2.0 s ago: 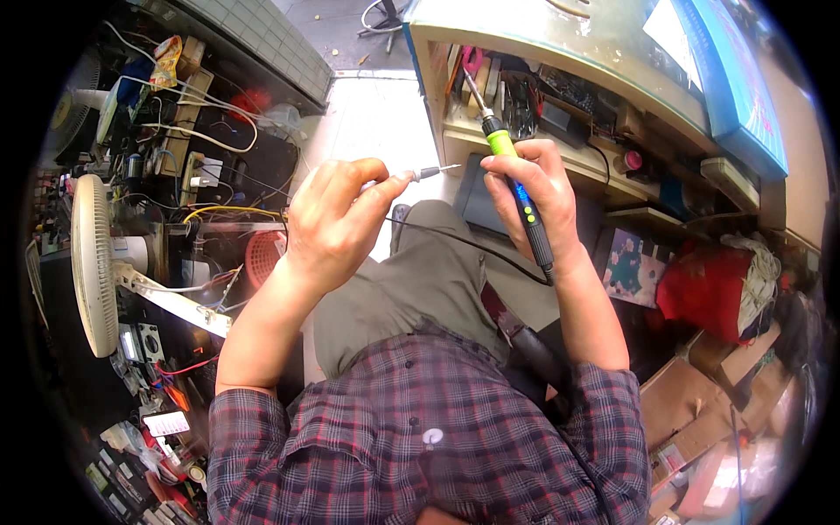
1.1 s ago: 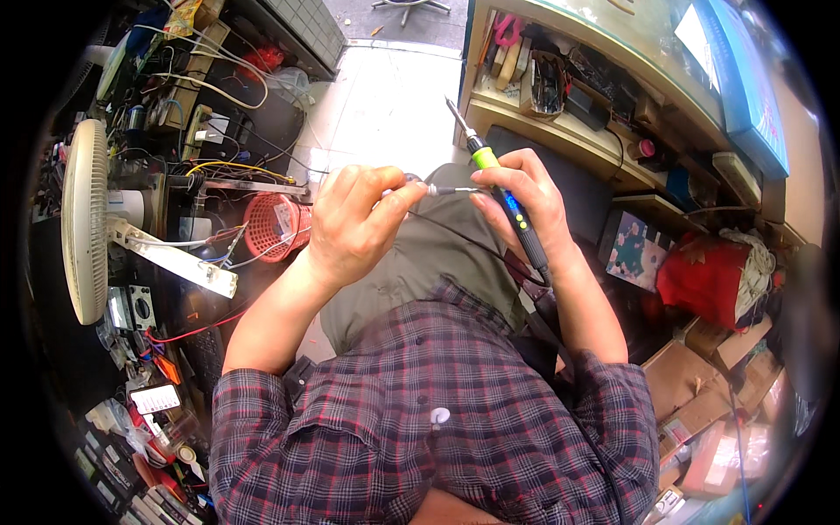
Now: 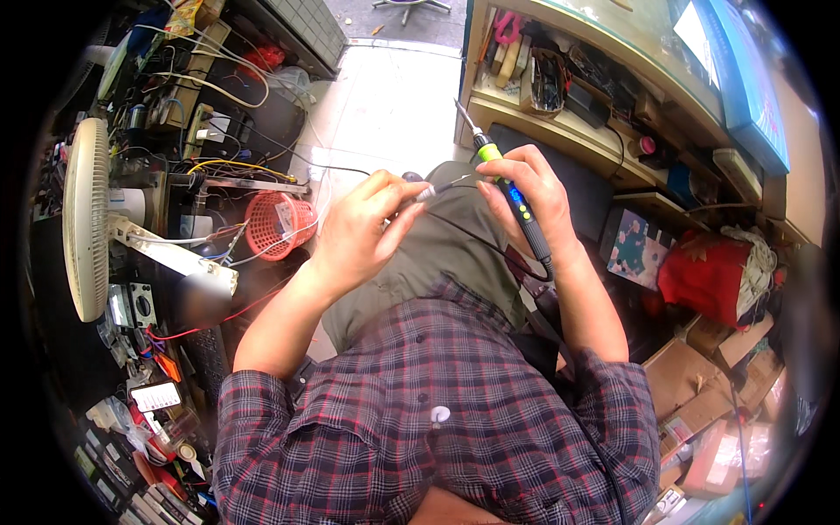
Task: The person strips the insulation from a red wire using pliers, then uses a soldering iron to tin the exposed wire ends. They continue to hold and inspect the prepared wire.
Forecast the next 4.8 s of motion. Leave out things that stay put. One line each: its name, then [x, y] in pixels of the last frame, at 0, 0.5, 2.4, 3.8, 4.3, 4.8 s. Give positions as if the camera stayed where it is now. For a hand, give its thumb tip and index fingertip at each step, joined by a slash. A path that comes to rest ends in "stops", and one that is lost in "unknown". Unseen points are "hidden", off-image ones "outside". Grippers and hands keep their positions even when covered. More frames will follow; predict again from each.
green and black soldering iron: [505, 184] [498, 187] [514, 237] [509, 235] stops
thin cable with metal connector: [427, 194] [428, 201] [397, 207] [402, 201] stops
left hand: [413, 210]/[422, 185] [416, 211]/[434, 212] [385, 203]/[417, 213] [394, 199]/[416, 209] stops
right hand: [481, 188]/[484, 167] [478, 192]/[477, 171] [505, 252]/[501, 220] [498, 247]/[493, 218] stops

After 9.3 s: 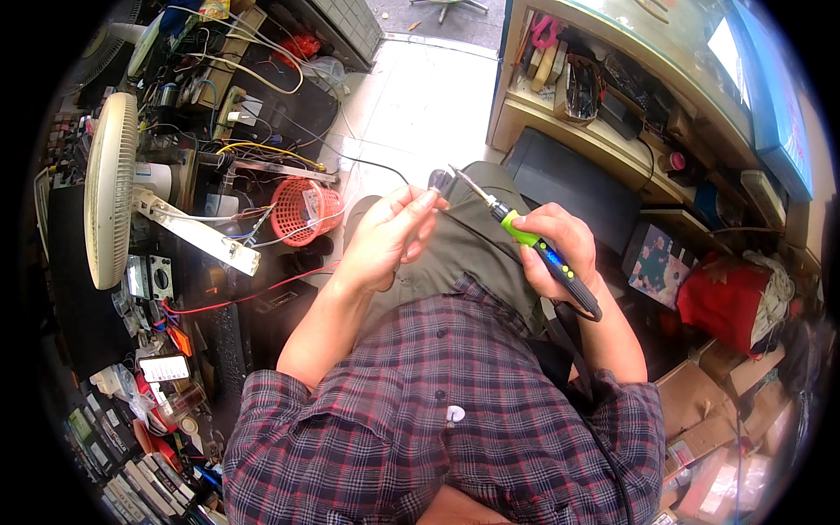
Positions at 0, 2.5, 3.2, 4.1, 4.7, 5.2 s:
green and black soldering iron: [532, 238] hidden [544, 210] [523, 199] stops
thin cable with metal connector: [433, 194] [432, 193] [436, 201] [464, 209] stops
left hand: [428, 191]/[443, 206] [423, 189]/[443, 203] [424, 192]/[454, 211] [459, 222]/[458, 201] stops

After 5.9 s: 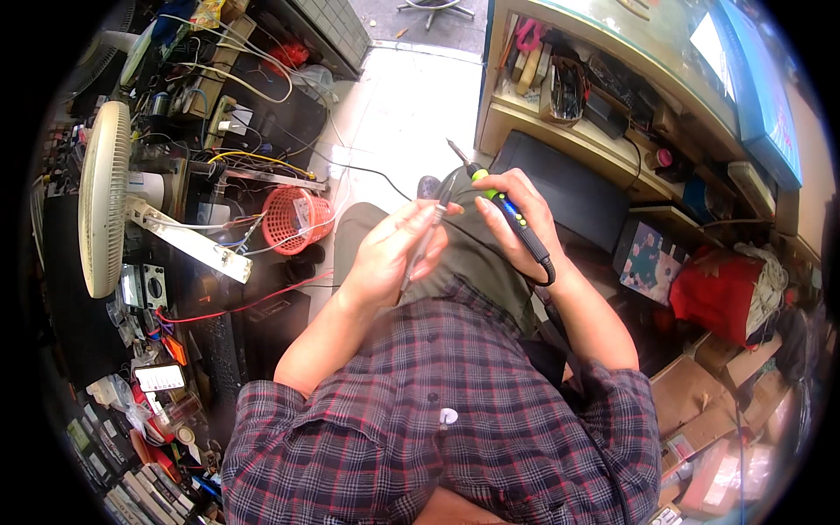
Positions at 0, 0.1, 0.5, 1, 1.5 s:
green and black soldering iron: [501, 202] [499, 204] [511, 205] [465, 186] [463, 194]
thin cable with metal connector: [437, 213] [436, 212] [395, 197] [364, 197] [368, 199]
left hand: [422, 206]/[454, 209] [420, 206]/[452, 208] [379, 189]/[423, 193] [346, 191]/[386, 185] [353, 191]/[389, 181]
right hand: [480, 204]/[479, 184] [478, 206]/[477, 186] [490, 215]/[486, 184] [448, 193]/[442, 165] [443, 201]/[440, 176]

